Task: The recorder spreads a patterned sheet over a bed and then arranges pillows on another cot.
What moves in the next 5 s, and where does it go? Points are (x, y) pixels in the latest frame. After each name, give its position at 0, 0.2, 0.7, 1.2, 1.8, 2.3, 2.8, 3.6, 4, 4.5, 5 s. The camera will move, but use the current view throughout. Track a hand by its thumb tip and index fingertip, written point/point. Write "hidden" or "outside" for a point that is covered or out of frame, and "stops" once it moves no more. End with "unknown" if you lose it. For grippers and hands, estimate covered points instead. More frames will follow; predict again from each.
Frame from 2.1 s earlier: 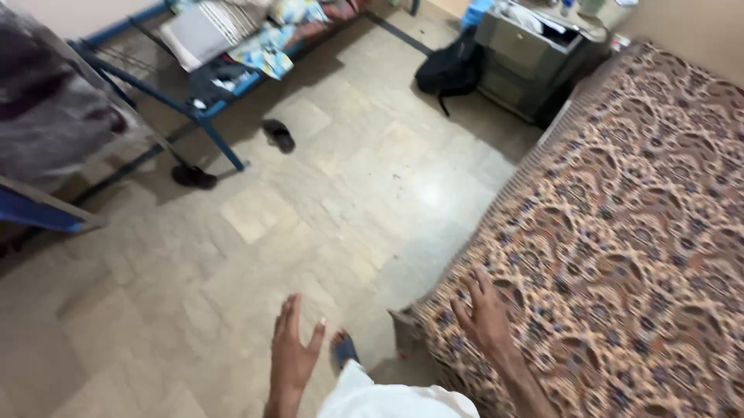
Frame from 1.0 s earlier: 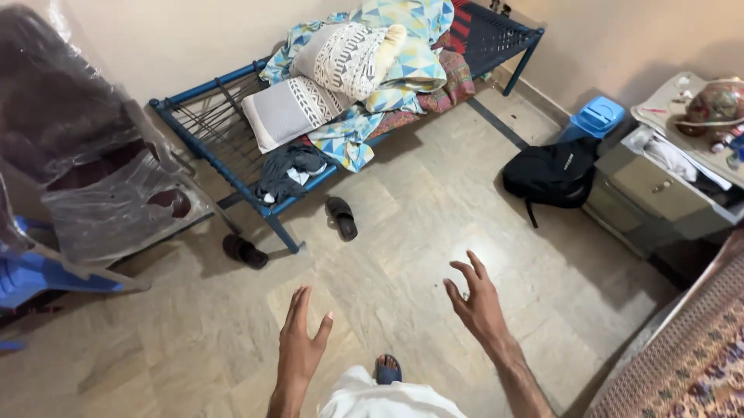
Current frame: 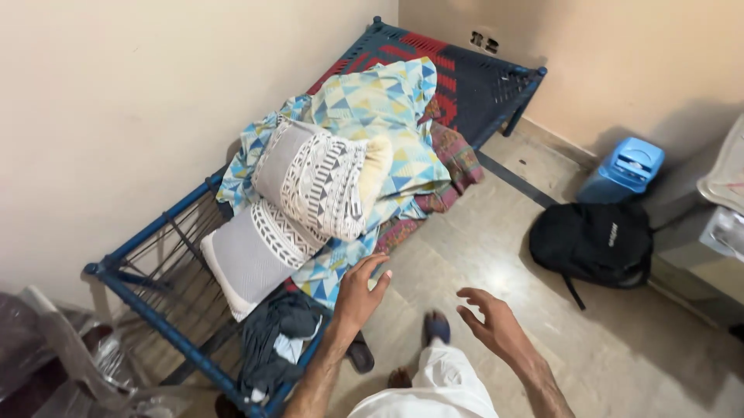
grey and white patterned pillow: (320, 178) (320, 178) (317, 167) (314, 159) (305, 152) (317, 138) (333, 135) (333, 25) (375, 112) (370, 118) (371, 117)
left hand: (387, 273)/(384, 257) (385, 211)/(383, 202) (373, 157)/(364, 150) (355, 149)/(355, 138) (347, 105)/(354, 108) (354, 72)/(363, 68) (344, 51)/(351, 44) (266, 27)/(265, 25) (344, 137)/(337, 133) (333, 159)/(329, 154) (337, 166)/(330, 154)
right hand: (459, 306)/(459, 292) (438, 229)/(436, 220) (398, 151)/(396, 138) (378, 137)/(375, 128) (334, 143)/(339, 136) (375, 111)/(375, 104) (394, 99)/(391, 99) (381, 41)/(381, 2) (410, 135)/(419, 122) (414, 167)/(426, 157) (415, 163)/(408, 156)

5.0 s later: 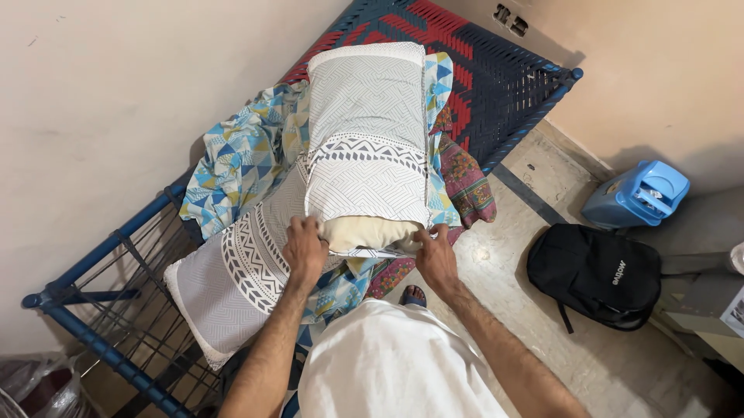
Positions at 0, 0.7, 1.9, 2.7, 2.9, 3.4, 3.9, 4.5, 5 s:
left hand: (324, 242)/(315, 225) (332, 266)/(335, 263) (362, 261)/(360, 257) (339, 279)/(349, 274) (341, 280)/(349, 266) (349, 243)/(349, 233) (342, 230)/(337, 224) (338, 265)/(332, 240) (338, 280)/(332, 270)
right hand: (426, 250)/(417, 237) (410, 287)/(394, 258) (392, 238)/(382, 225) (406, 287)/(398, 265) (422, 273)/(416, 264) (429, 234)/(428, 228) (416, 222)/(421, 216) (438, 240)/(443, 236) (445, 273)/(451, 268)

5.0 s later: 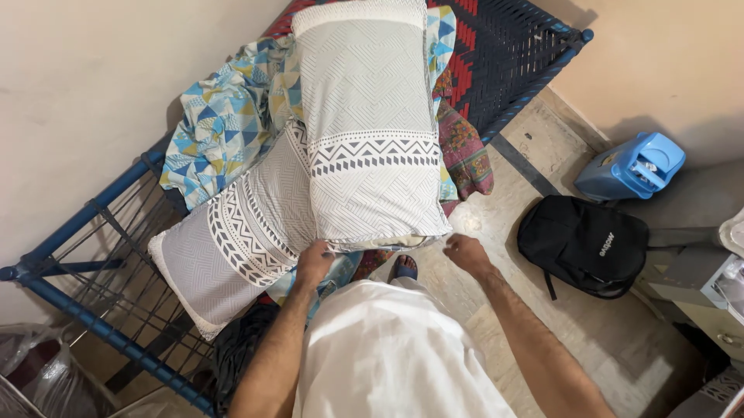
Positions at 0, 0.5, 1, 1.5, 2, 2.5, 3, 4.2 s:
grey and white patterned pillow: (371, 128) (367, 137) (367, 119) (388, 116) (629, 332) outside outside outside
left hand: (334, 256)/(327, 246) (324, 246)/(318, 237) (301, 229)/(303, 228) (314, 159)/(330, 149) (543, 183)/(529, 193) (735, 383)/(709, 379) outside outside
right hand: (445, 250)/(450, 244) (435, 236)/(448, 218) (457, 222)/(458, 210) (543, 180)/(528, 179) outside outside outside outside

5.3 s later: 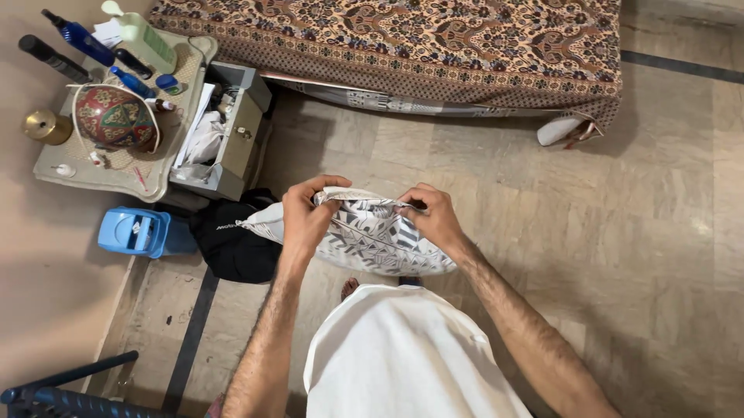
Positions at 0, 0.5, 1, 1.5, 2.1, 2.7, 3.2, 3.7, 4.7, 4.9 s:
grey and white patterned pillow: (370, 236) (369, 252) (382, 227) (376, 265) (382, 257) (390, 253) (398, 249) (377, 246) (387, 188) (390, 143)
left hand: (335, 203)/(347, 185) (329, 218)/(339, 198) (357, 222)/(364, 208) (356, 234)/(361, 218) (353, 232)/(358, 211) (336, 207)/(328, 210) (346, 201)/(334, 203) (327, 206)/(305, 220) (308, 149)/(297, 158) (301, 108)/(290, 114)
right hand: (395, 211)/(396, 202) (384, 229)/(383, 219) (394, 207)/(386, 191) (389, 234)/(384, 223) (388, 234)/(380, 222) (390, 212)/(390, 211) (415, 216)/(417, 210) (441, 258)/(446, 242) (483, 204)/(465, 191) (442, 217)/(447, 169)

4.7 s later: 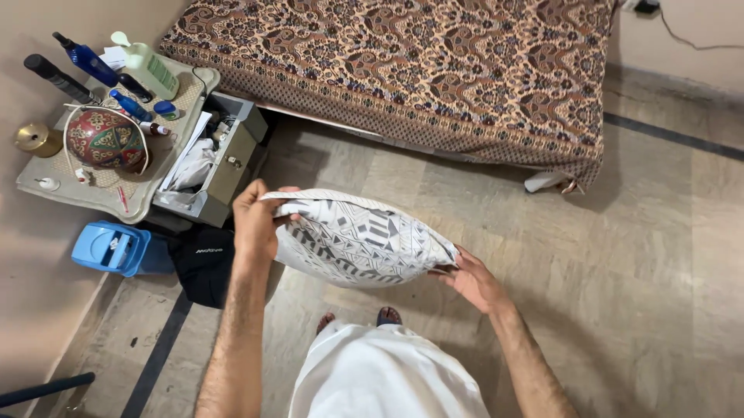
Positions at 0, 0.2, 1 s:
grey and white patterned pillow: (358, 238) (361, 198) (318, 7)
left hand: (281, 195)/(268, 204) (278, 157)/(264, 163) outside
right hand: (453, 261)/(438, 244) (414, 268)/(425, 219) (359, 35)/(356, 30)

